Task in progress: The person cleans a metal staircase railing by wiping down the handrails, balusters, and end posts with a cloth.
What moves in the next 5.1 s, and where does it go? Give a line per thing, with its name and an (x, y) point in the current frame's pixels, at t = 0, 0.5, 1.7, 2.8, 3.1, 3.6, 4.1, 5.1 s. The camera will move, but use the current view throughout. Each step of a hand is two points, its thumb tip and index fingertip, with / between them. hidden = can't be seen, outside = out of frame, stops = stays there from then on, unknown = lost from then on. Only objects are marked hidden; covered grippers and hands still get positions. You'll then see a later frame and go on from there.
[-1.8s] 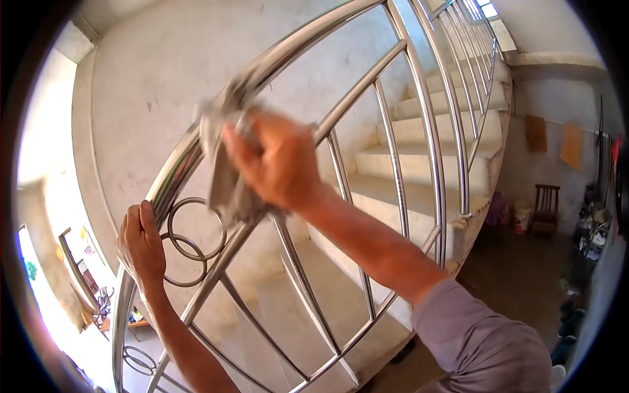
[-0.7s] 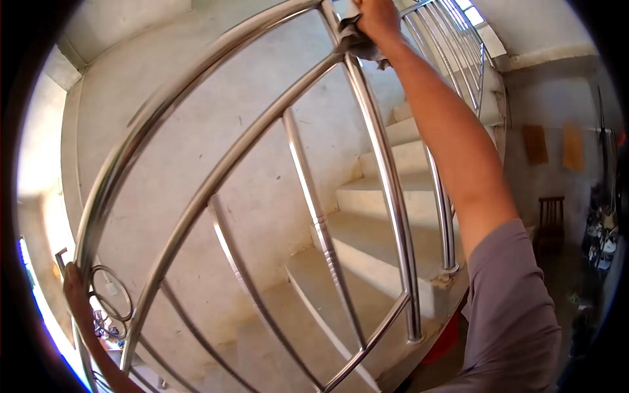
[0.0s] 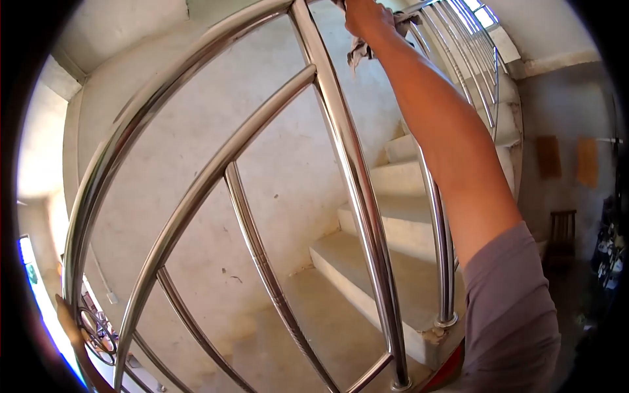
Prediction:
grey cleaning cloth: (366, 41) (398, 114) (444, 100) (497, 148) (488, 206) outside outside hidden
left hand: (60, 295)/(62, 294) (68, 293)/(63, 291) (67, 250)/(78, 258) (77, 233)/(65, 218) (81, 225)/(68, 203) outside outside/(209, 388) unknown
right hand: (356, 9)/outside (398, 76)/(401, 54) (427, 81)/(438, 69) (483, 155)/(488, 148) (488, 205)/(492, 199) outside (395, 271)/(422, 224) unknown

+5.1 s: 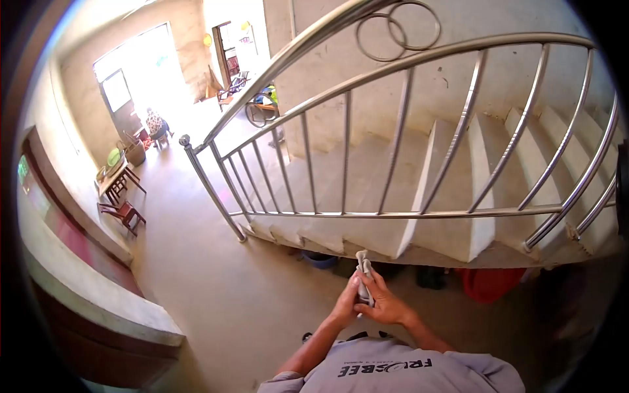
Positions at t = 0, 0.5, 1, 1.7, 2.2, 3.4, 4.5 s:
grey cleaning cloth: (365, 277) (343, 86) (304, 109) (254, 169) (251, 69) (230, 106) (235, 91)
left hand: (356, 279)/(363, 271) (261, 280)/(268, 275) (242, 234)/(247, 234) (214, 207)/(221, 211) (190, 193)/(196, 196) (177, 134)/(176, 130) (184, 135)/(187, 132)
right hand: (360, 298)/(362, 271) (347, 102)/(348, 69) (292, 122)/(284, 105) (256, 168)/(261, 161) (251, 68)/(251, 60) (230, 103)/(233, 99) (233, 99)/(233, 90)

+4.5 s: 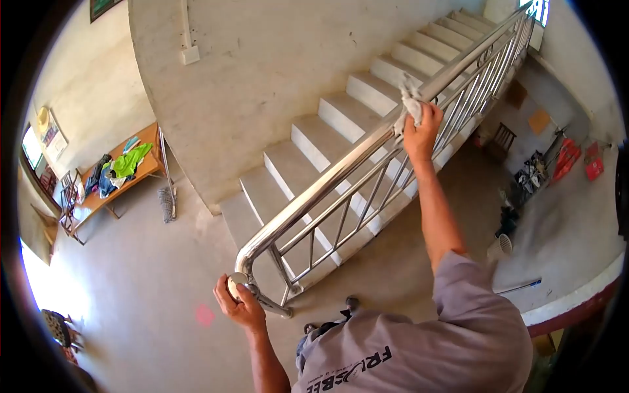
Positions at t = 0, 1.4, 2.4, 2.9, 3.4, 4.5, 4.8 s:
grey cleaning cloth: (409, 104) (413, 99) (204, 242) (256, 229) (358, 149) (259, 308) (225, 311)
left hand: (236, 285)/(226, 276) (229, 288)/(220, 279) (193, 244)/(200, 230) (255, 237)/(257, 224) (374, 135)/(371, 121) (251, 307)/(247, 301) (239, 323)/(223, 313)
right hand: (410, 116)/(419, 102) (413, 87)/(420, 82) (206, 257)/(202, 236) (404, 87)/(414, 84) (405, 88)/(408, 88) (383, 91)/(399, 101) (383, 96)/(396, 108)

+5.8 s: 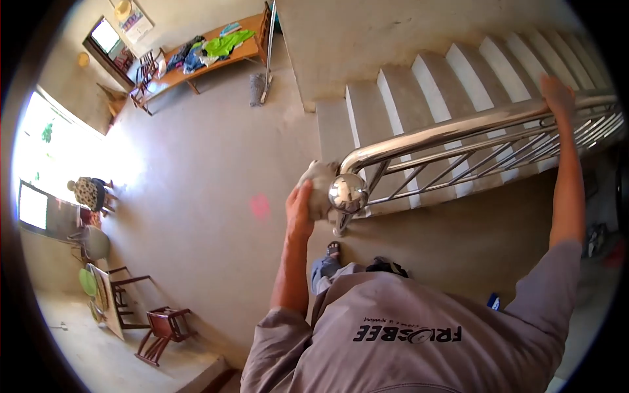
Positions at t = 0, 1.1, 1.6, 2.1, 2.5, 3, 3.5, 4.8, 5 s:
grey cleaning cloth: (320, 190) (347, 184) (347, 198) (351, 181) (370, 168) (368, 126) (471, 97) (579, 111) (539, 103)
left hand: (307, 182)/(317, 180) (340, 186)/(345, 191) (344, 195)/(346, 200) (352, 171)/(355, 176) (371, 170)/(374, 169) (354, 131)/(362, 126) (460, 111)/(472, 103) (386, 176)/(380, 139) (373, 179)/(365, 170)
right hand: (547, 79)/(549, 92) (575, 69)/(581, 87) (582, 71)/(587, 89) (578, 72)/(585, 91) (584, 78)/(587, 95) (561, 72)/(568, 91) (547, 68)/(552, 88) (580, 123)/(585, 119) (499, 112)/(509, 96)

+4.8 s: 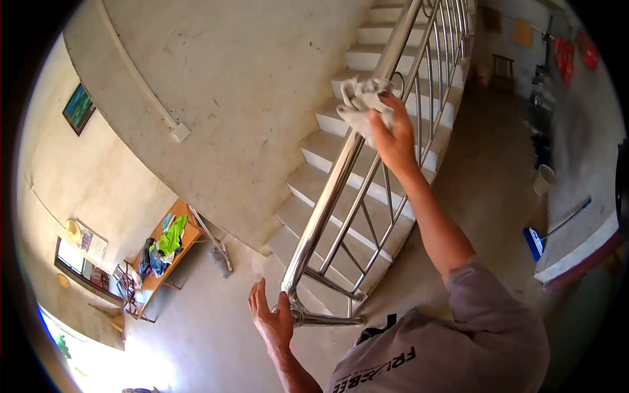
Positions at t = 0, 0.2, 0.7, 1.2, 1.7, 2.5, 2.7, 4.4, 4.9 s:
grey cleaning cloth: (364, 105) (352, 131) (367, 89) (364, 185) (316, 274) (285, 250) (287, 266) hidden (408, 106)
left hand: (285, 296)/(264, 280) (291, 298)/(285, 296) (285, 301)/(286, 301) (284, 300)/(285, 301) (275, 302)/(273, 294) (281, 303)/(282, 297) (283, 307)/(284, 300) unknown
right hand: (372, 112)/(377, 99) (333, 176)/(326, 160) (375, 109)/(382, 87) (361, 204)/(353, 190) (324, 284)/(315, 275) (292, 276)/(284, 268) (295, 279)/(288, 274) unknown

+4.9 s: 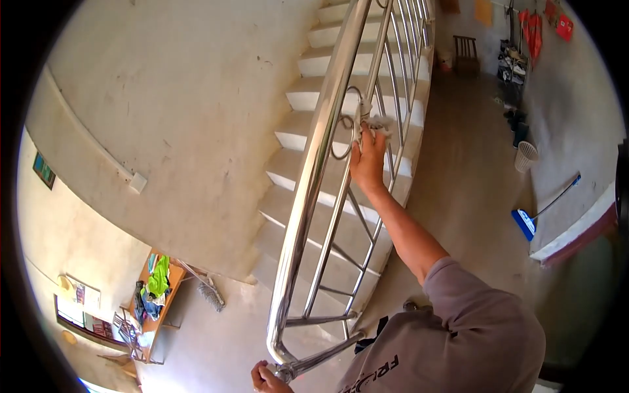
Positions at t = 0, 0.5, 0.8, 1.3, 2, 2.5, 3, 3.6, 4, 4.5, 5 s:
grey cleaning cloth: (371, 126) (317, 286) (325, 228) (362, 165) (342, 225) (360, 100) (360, 142) (365, 128) (364, 154) (346, 179) (377, 131)
right hand: (356, 146)/(364, 126) (321, 284)/(315, 273) (329, 231)/(332, 216) (353, 152)/(362, 136) (352, 216)/(352, 198) (366, 109)/(367, 93) (354, 167)/(357, 152) (366, 146)/(372, 131) (366, 162)/(365, 149) (360, 182)/(357, 175) (366, 155)/(370, 138)

